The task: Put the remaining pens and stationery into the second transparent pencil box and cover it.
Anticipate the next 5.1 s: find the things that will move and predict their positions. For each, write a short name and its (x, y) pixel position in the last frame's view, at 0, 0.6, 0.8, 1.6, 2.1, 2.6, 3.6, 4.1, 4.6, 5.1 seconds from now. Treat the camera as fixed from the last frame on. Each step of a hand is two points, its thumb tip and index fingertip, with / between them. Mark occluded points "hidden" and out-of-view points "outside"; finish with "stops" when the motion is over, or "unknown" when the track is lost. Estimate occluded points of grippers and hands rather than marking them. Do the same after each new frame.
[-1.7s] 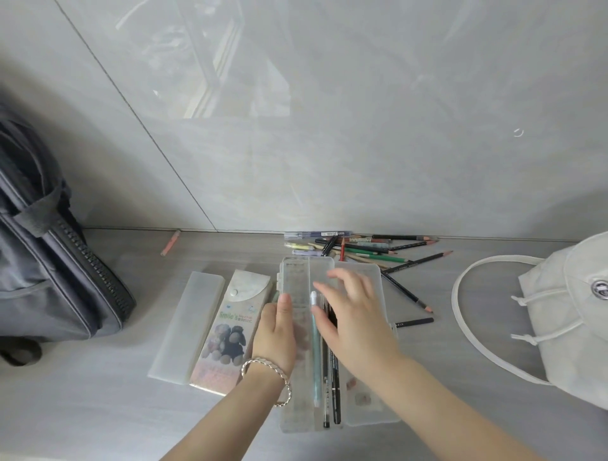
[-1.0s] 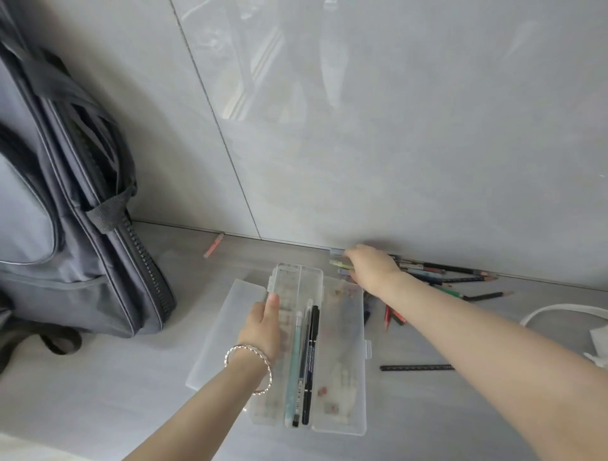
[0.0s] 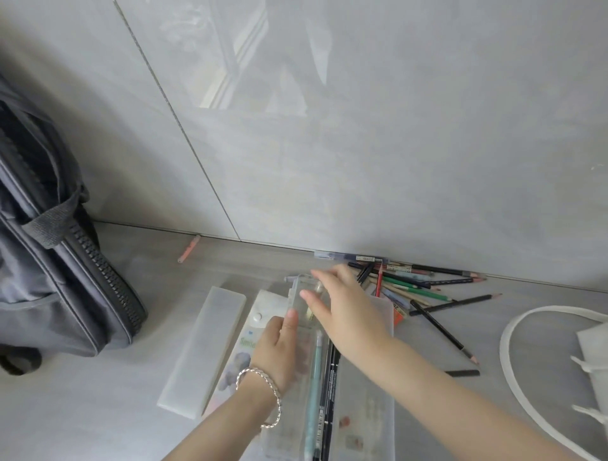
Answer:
clear hinged plastic pencil box: (328, 380) (264, 364) (243, 362) (232, 359) (330, 387) outside (366, 430) (327, 389) (371, 378) (372, 407)
small yellow tube: (313, 302) (258, 292) (236, 291) (215, 290) (300, 326) (416, 375) (367, 351) (306, 320) (337, 324) (349, 339)
small lavender tube: hidden (294, 270) (272, 264) (168, 235) (337, 285) (337, 302) (337, 333) (283, 311) (308, 314) (320, 325)
small coral pink tube: (189, 249) (189, 249) (189, 249) (171, 246) (313, 296) (396, 353) (349, 339) (293, 314) (320, 316) (333, 329)
orange and black eraser: (397, 317) (397, 317) (397, 317) (397, 317) (397, 317) (397, 317) (397, 317) (420, 298) (345, 399) (343, 392)
left hand: (283, 304)/(292, 330) (231, 295)/(238, 322) (213, 294)/(222, 316) (196, 288)/(211, 309) (290, 301)/(300, 321) (377, 358)/(378, 376) (332, 341)/(335, 348) (276, 325)/(283, 329) (317, 332)/(331, 338) (326, 339)/(340, 351)
right hand: (302, 285)/(307, 261) (300, 273)/(297, 268) (280, 263)/(274, 258) (171, 243)/(173, 247) (308, 294)/(318, 288) (468, 325)/(453, 321) (418, 311)/(409, 301) (411, 299)/(412, 300) (334, 399)/(336, 367) (340, 421)/(339, 397)

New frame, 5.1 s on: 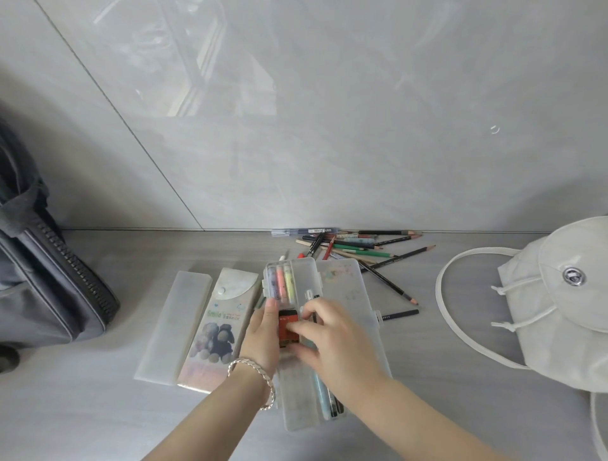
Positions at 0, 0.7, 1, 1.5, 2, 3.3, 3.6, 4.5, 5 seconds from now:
clear hinged plastic pencil box: (318, 340) (291, 332) (295, 314) (309, 309) (317, 321) (299, 304) (298, 306) (309, 326) (303, 335)
small yellow tube: (290, 283) (264, 278) (255, 272) (269, 267) hidden (268, 257) (262, 258) (269, 272) (277, 279)
small lavender tube: (273, 283) (249, 278) (238, 276) (250, 272) hidden (253, 258) (244, 261) (250, 275) (258, 283)
small coral pink tube: (281, 283) (256, 278) (246, 274) (260, 270) (264, 276) (260, 257) (253, 259) (259, 274) (267, 280)
orange and black eraser: (288, 327) (259, 318) (263, 311) (280, 306) (285, 315) (271, 293) (268, 297) (276, 317) (283, 323)
small pink and blue tubes: hidden (334, 255) (342, 247) (310, 357) (309, 379) (284, 343) (286, 348) (299, 383) (305, 392)
small teal tube: hidden (356, 240) (356, 240) (356, 240) (356, 240) (354, 237) (322, 240) (308, 377) (312, 385)
left hand: (274, 290)/(290, 301) (239, 286)/(255, 298) (242, 278)/(259, 295) (257, 276)/(273, 290) (265, 278)/(281, 291) (252, 267)/(266, 276) (249, 268)/(262, 283) (253, 286)/(270, 294) (257, 287)/(287, 300)
right hand: (286, 350)/(286, 332) (344, 257)/(335, 250) (326, 245)/(331, 226) (289, 317)/(291, 303) (294, 334)/(288, 315) (367, 242)/(355, 236) (321, 256)/(309, 233) (362, 289)/(357, 275) (319, 342)/(311, 311)

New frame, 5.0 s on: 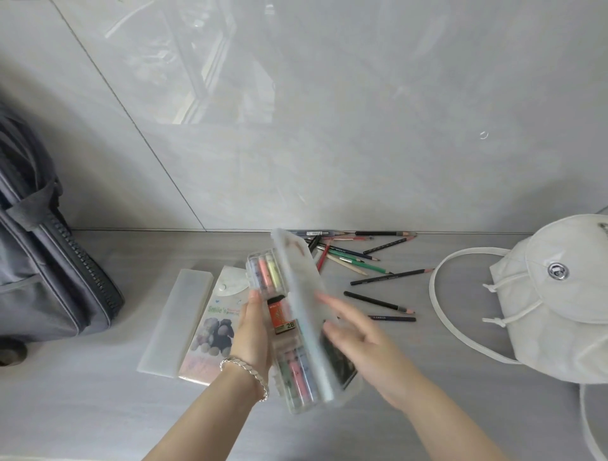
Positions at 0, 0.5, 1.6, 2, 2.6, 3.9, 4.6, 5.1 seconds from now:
clear hinged plastic pencil box: (299, 323) (303, 339) (298, 346) (303, 356) (304, 334) (262, 317) (266, 323) (282, 324)
orange and black eraser: (280, 314) hidden hidden hidden (289, 333) (247, 317) (255, 322) hidden
blue and red pens: (309, 232) (309, 232) (309, 232) (309, 232) (309, 232) (297, 231) (302, 210) (289, 304)
left hand: (256, 279)/(285, 293) (292, 306)/(294, 304) (288, 297)/(304, 307) (299, 307)/(301, 318) (254, 277)/(267, 296) (208, 270)/(222, 283) (215, 277)/(226, 291) (235, 278)/(246, 297)
right hand: (314, 328)/(306, 298) (307, 346)/(308, 318) (285, 340)/(287, 299) (298, 338)/(298, 293) (360, 297)/(346, 283) (301, 227)/(302, 229) (290, 218)/(290, 218) (273, 298)/(277, 260)

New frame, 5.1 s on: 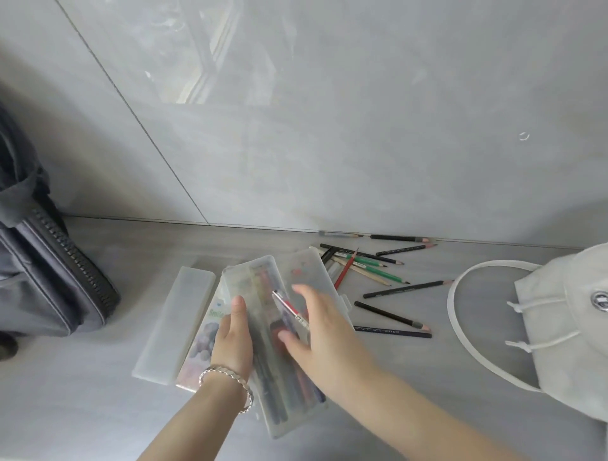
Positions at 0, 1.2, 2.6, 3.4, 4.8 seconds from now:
clear hinged plastic pencil box: (290, 340) (304, 376) (263, 376) (287, 369) (262, 359)
blue and red pens: (299, 321) (307, 413) (257, 391) (286, 394) (260, 371)
blue and beige pens: (334, 312) (334, 312) (327, 320) (274, 375) (232, 369)
left hand: (240, 292)/(251, 304) (254, 309)/(267, 331) (213, 314)/(228, 329) (237, 305)/(252, 333) (223, 293)/(236, 311)
right hand: (283, 318)/(288, 273) (285, 340)/(279, 334) (317, 288)/(327, 292) (287, 294)/(281, 255) (308, 258)/(306, 246)

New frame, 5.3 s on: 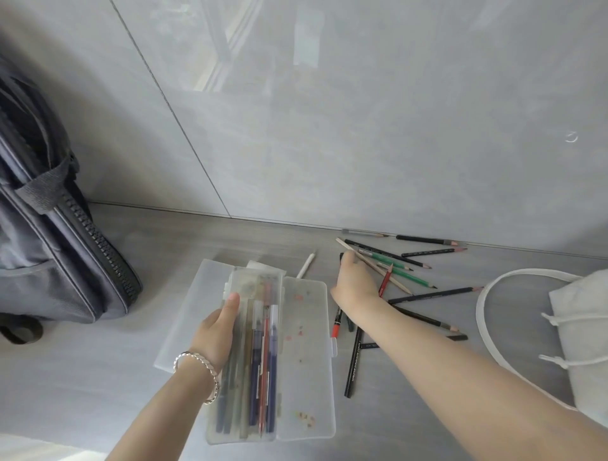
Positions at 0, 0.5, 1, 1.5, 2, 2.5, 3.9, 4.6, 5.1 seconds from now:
clear hinged plastic pencil box: (272, 356) (308, 367) (350, 369) (352, 378) (353, 386) (290, 376) (345, 365) (283, 360) (279, 361)
blue and red pens: (268, 369) (307, 386) (357, 411) (363, 432) (349, 428) (289, 381) (351, 409) (286, 377) (276, 371)
blue and beige pens: (253, 366) (290, 380) (344, 413) (348, 428) (334, 422) (275, 381) (331, 407) (266, 374) (256, 371)
red and black markers: (342, 304) (331, 327) (326, 394) (319, 407) (308, 407) (253, 388) (306, 382) (244, 386) (234, 383)
white and green pen: (306, 265) (306, 265) (306, 265) (306, 265) (306, 265) (306, 265) (339, 388) (279, 371) (269, 371)
slim black pen: (353, 361) (353, 361) (353, 361) (353, 361) (353, 361) (353, 361) hidden hidden (352, 345)
left hand: (232, 290)/(244, 305) (265, 294)/(273, 313) (305, 298)/(310, 303) (309, 317)/(332, 323) (299, 311)/(324, 321) (243, 299)/(252, 314) (288, 300)/(299, 314) (218, 312)/(244, 334) (211, 310)/(238, 333)
right hand: (340, 283)/(345, 262) (328, 299)/(332, 251) (309, 358)/(310, 298) (295, 380)/(295, 314) (304, 372)/(307, 329) (301, 252)/(289, 247) (321, 353)/(323, 313) (324, 313)/(326, 292) (353, 324)/(354, 306)

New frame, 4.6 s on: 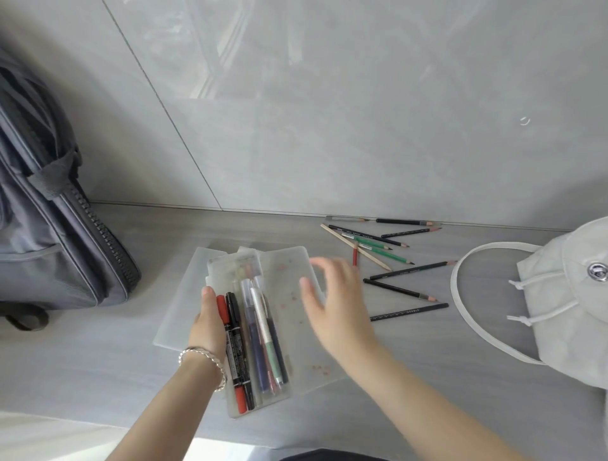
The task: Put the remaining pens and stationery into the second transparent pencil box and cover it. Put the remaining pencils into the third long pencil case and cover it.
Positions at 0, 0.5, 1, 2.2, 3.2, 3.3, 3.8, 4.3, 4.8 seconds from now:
clear hinged plastic pencil box: (271, 328) (268, 330) (317, 336) (327, 324) (341, 324) (337, 322) (334, 340) (242, 292) (235, 303)
blue and red pens: (274, 342) (265, 339) hidden (325, 336) hidden hidden hidden hidden hidden
blue and beige pens: (256, 340) (247, 339) hidden (306, 350) hidden hidden hidden hidden hidden
red and black markers: (236, 354) (227, 352) (282, 357) (283, 348) hidden hidden hidden hidden hidden
white and green pen: (266, 335) (258, 336) (318, 379) (316, 335) hidden hidden hidden hidden hidden
slim black pen: hidden (336, 316) (296, 340) (307, 341) hidden hidden hidden hidden hidden
left hand: (209, 283)/(235, 308) (203, 284)/(229, 308) (260, 279)/(270, 294) (258, 271)/(284, 297) (333, 349)/(327, 296) (343, 352)/(330, 305) (337, 362)/(327, 331) (218, 272)/(216, 305) (204, 310)/(180, 286)
right hand: (303, 276)/(306, 261) (335, 296)/(336, 281) (282, 318)/(275, 274) (399, 278)/(364, 297) (337, 342)/(337, 287) (332, 346)/(337, 298) (326, 357)/(339, 319) (341, 309)/(332, 306) (305, 331)/(295, 327)

